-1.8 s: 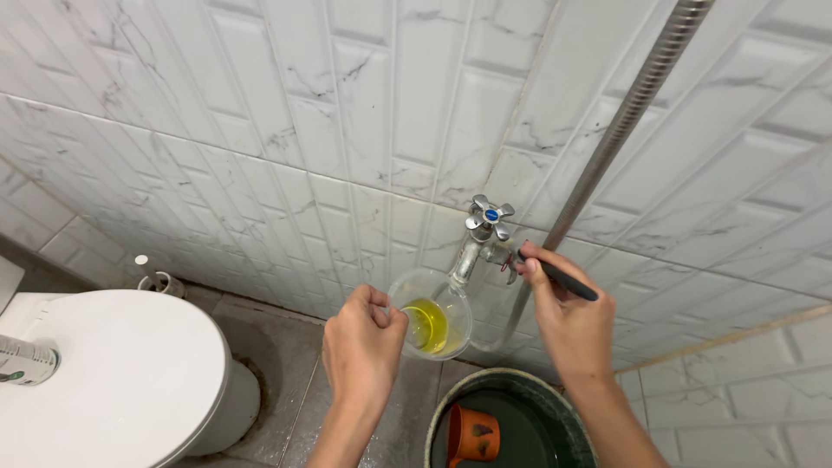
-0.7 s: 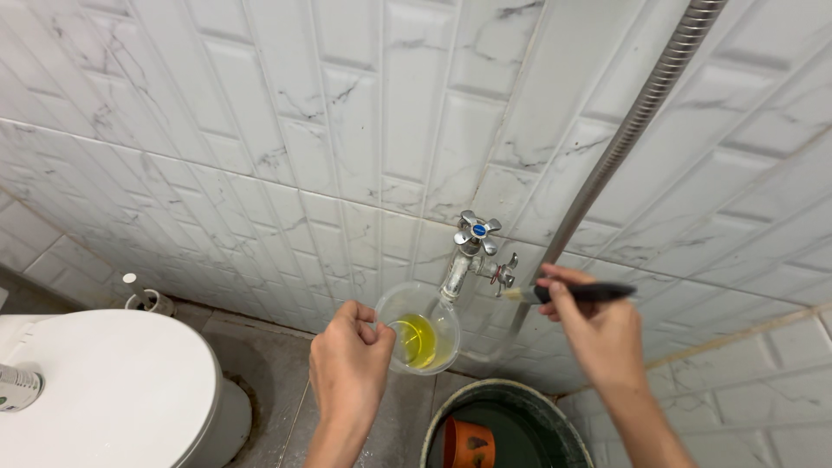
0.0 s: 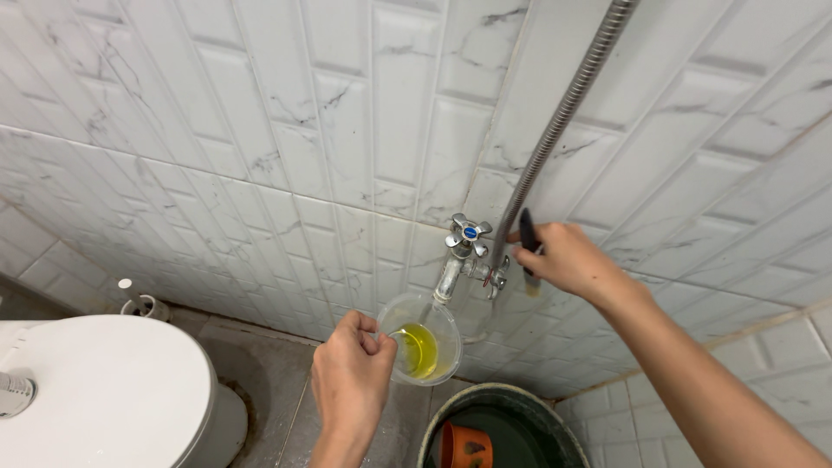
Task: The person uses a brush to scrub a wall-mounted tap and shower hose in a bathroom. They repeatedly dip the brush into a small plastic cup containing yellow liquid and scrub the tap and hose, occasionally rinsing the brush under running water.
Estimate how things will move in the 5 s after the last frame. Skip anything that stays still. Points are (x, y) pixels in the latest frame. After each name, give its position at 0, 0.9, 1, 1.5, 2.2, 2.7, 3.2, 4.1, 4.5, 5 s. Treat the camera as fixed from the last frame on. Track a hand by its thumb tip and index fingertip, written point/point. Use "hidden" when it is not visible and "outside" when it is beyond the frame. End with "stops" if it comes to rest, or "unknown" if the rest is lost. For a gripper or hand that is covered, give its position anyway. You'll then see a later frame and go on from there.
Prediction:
clear plastic cup with yellow liquid: (420, 341) (450, 344) (460, 346) (403, 318) (363, 404) (418, 311) (408, 280) (421, 273) (413, 276) (409, 280)
small black-handled brush: (529, 250) (555, 353) (544, 356) (508, 355) (494, 437) (598, 261) (538, 251) (518, 228) (516, 237) (516, 242)
ribbed metal shower hose: (538, 156) (600, 48) stops
left hand: (385, 338)/(375, 332) (412, 337)/(400, 331) (419, 338)/(405, 330) (338, 308)/(327, 304) (288, 371)/(282, 366) (362, 301)/(351, 294) (364, 283)/(355, 283) (375, 272)/(366, 270) (369, 275)/(358, 274) (365, 279)/(355, 279)
right hand: (516, 250)/(510, 236) (542, 363)/(527, 344) (525, 359)/(515, 345) (484, 370)/(475, 339) (468, 432)/(449, 396) (603, 253)/(576, 246) (521, 256)/(514, 251) (504, 234)/(496, 231) (510, 232)/(502, 229) (510, 239)/(507, 239)

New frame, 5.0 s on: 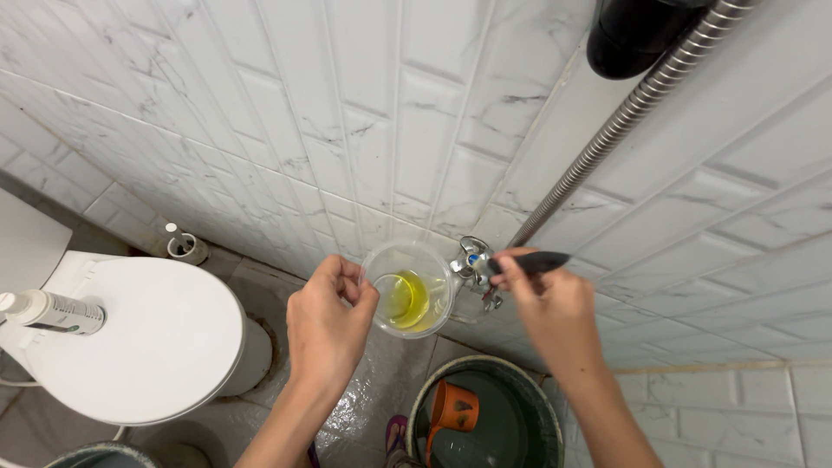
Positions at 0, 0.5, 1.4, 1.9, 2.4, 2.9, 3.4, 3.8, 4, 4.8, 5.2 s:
clear plastic cup with yellow liquid: (408, 290) (407, 289) (406, 289) (405, 284) (403, 284) (402, 284) (392, 285) (390, 289) (391, 292) (385, 292) (381, 291)
small black-handled brush: (517, 264) (526, 254) (528, 262) (521, 277) (494, 291) (511, 301) (477, 326) (478, 338) (493, 312) (485, 322) (469, 325)
left hand: (367, 286)/(359, 283) (367, 286)/(359, 284) (366, 284)/(359, 281) (368, 280)/(358, 277) (365, 280)/(356, 277) (361, 281)/(353, 277) (354, 283)/(346, 281) (354, 287)/(343, 284) (353, 290)/(343, 286) (347, 289)/(338, 286) (344, 289)/(336, 287)
right hand: (511, 262)/(510, 258) (511, 250)/(499, 247) (514, 262)/(512, 251) (503, 272)/(498, 262) (490, 293)/(487, 272) (499, 307)/(491, 289) (472, 328)/(468, 311) (474, 333)/(469, 317) (488, 323)/(482, 305) (532, 328)/(483, 307) (493, 350)/(484, 325)

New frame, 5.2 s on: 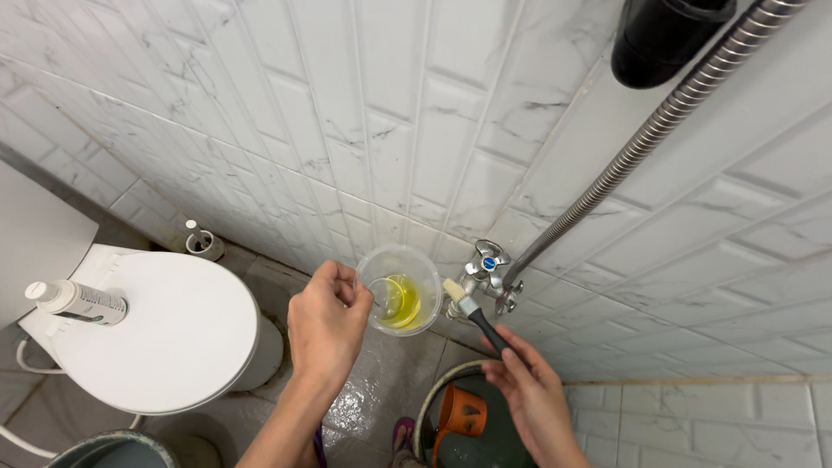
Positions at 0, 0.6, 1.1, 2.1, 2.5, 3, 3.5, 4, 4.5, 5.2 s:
clear plastic cup with yellow liquid: (399, 291) (411, 290) (422, 293) (416, 292) (417, 295) (411, 297) (408, 298) (413, 300) (424, 300) (445, 314)
small black-handled brush: (485, 328) (494, 309) (498, 312) (487, 302) (471, 320) (484, 301) (486, 336) (517, 312) (501, 295) (465, 326)
left hand: (363, 289)/(355, 288) (374, 287)/(365, 283) (385, 288)/(376, 283) (380, 287)/(373, 285) (384, 290)/(374, 288) (376, 295)/(367, 292) (373, 295)/(363, 293) (379, 297)/(370, 294) (388, 295)/(378, 291) (417, 304)/(407, 298)
right hand: (510, 354)/(501, 329) (502, 331)/(501, 311) (507, 334)/(489, 295) (492, 317)/(471, 281) (478, 325)/(454, 296) (480, 317)/(465, 285) (485, 336)/(477, 306) (509, 313)/(507, 285) (495, 313)/(497, 287) (477, 334)/(451, 313)

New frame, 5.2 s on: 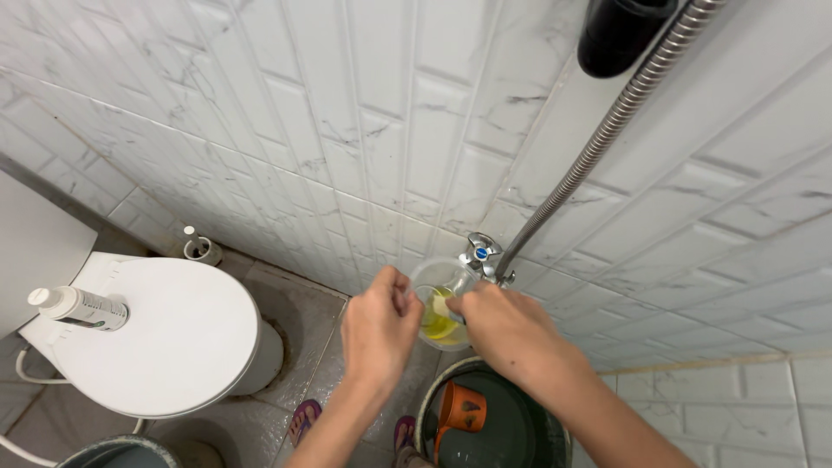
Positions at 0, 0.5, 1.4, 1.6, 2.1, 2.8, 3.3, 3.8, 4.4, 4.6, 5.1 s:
clear plastic cup with yellow liquid: (441, 304) (437, 308) (426, 302) (433, 291) (428, 278) (424, 281) (420, 280) (415, 278) (408, 268) (396, 254) (376, 251)
small black-handled brush: (460, 316) (520, 295) (515, 269) (506, 257) (520, 255) (511, 260) (502, 246) (501, 292) (495, 294) (497, 287) (513, 312)
left hand: (414, 295)/(404, 290) (407, 303)/(396, 295) (394, 299)/(385, 296) (400, 287)/(390, 281) (394, 272)/(384, 268) (391, 275)/(384, 272) (387, 273)/(378, 271) (381, 274)/(374, 270) (376, 258)/(367, 253) (367, 236)/(360, 228) (355, 229)/(354, 220)
right hand: (472, 324)/(447, 304) (520, 301)/(507, 277) (531, 278)/(504, 267) (528, 265)/(502, 255) (533, 264)/(520, 266) (529, 253)/(502, 248) (507, 262)/(498, 260) (506, 300)/(489, 277) (496, 301)/(493, 277) (498, 297)/(494, 273) (513, 322)/(513, 292)

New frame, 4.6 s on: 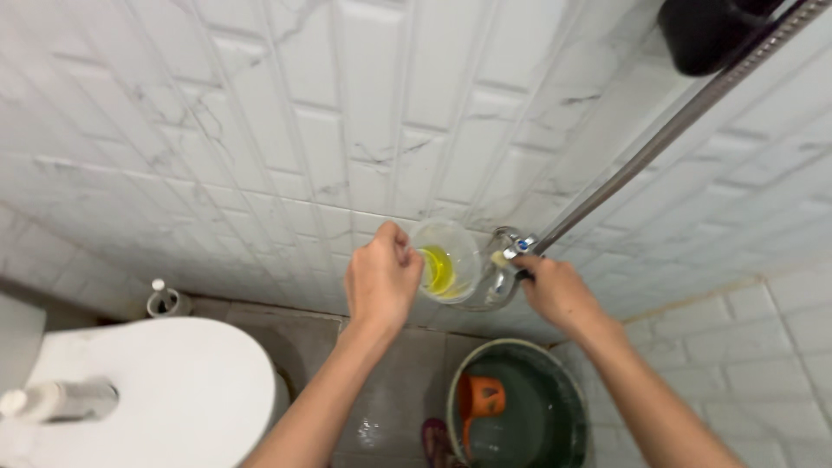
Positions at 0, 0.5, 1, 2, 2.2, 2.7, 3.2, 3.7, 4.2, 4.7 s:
clear plastic cup with yellow liquid: (445, 261) (423, 262) (445, 265) (430, 275) (428, 270) (430, 257) (429, 258) (439, 265) (462, 273) (440, 271)
small black-handled brush: (523, 272) (548, 292) (525, 305) (498, 295) (498, 295) (471, 277) (448, 277) (468, 291) (487, 298) (478, 264)
left hand: (413, 250)/(403, 244) (398, 245)/(392, 237) (422, 251)/(414, 246) (407, 263)/(402, 255) (405, 255)/(401, 248) (406, 239)/(401, 233) (411, 243)/(408, 237) (415, 248)/(410, 244) (435, 255)/(431, 250) (417, 256)/(412, 248)
right hand: (526, 281)/(516, 260) (552, 301)/(542, 273) (535, 311)/(518, 290) (487, 295)/(507, 283) (489, 291)/(507, 280) (470, 286)/(473, 260) (452, 284)/(443, 270) (469, 308)/(471, 287) (498, 310)/(504, 298) (452, 278)/(455, 265)

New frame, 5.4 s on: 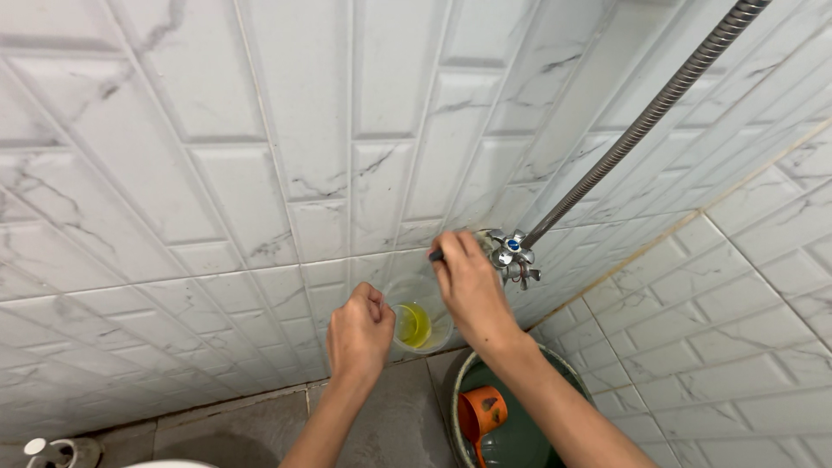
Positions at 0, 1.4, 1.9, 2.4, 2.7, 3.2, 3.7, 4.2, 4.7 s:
clear plastic cup with yellow liquid: (419, 315) (418, 316) (414, 317) (414, 320) (414, 320) (429, 318) (444, 329) (439, 330) (434, 335)
small black-handled brush: (452, 252) (437, 242) (455, 301) (483, 311) (563, 306) (554, 303) (563, 302) (526, 306) (537, 313)
left hand: (386, 309)/(380, 306) (386, 310)/(379, 305) (384, 312)/(377, 306) (385, 312)/(377, 308) (382, 310)/(375, 306) (398, 310)/(391, 305) (414, 320)/(406, 314) (407, 324)/(400, 320) (402, 328)/(397, 323)
right hand: (434, 261)/(437, 253) (418, 244)/(430, 240) (447, 310)/(447, 295) (470, 321)/(474, 311) (583, 324)/(578, 314) (591, 313)/(578, 306) (591, 318)/(579, 313) (571, 312)/(564, 305) (544, 327)/(539, 320)

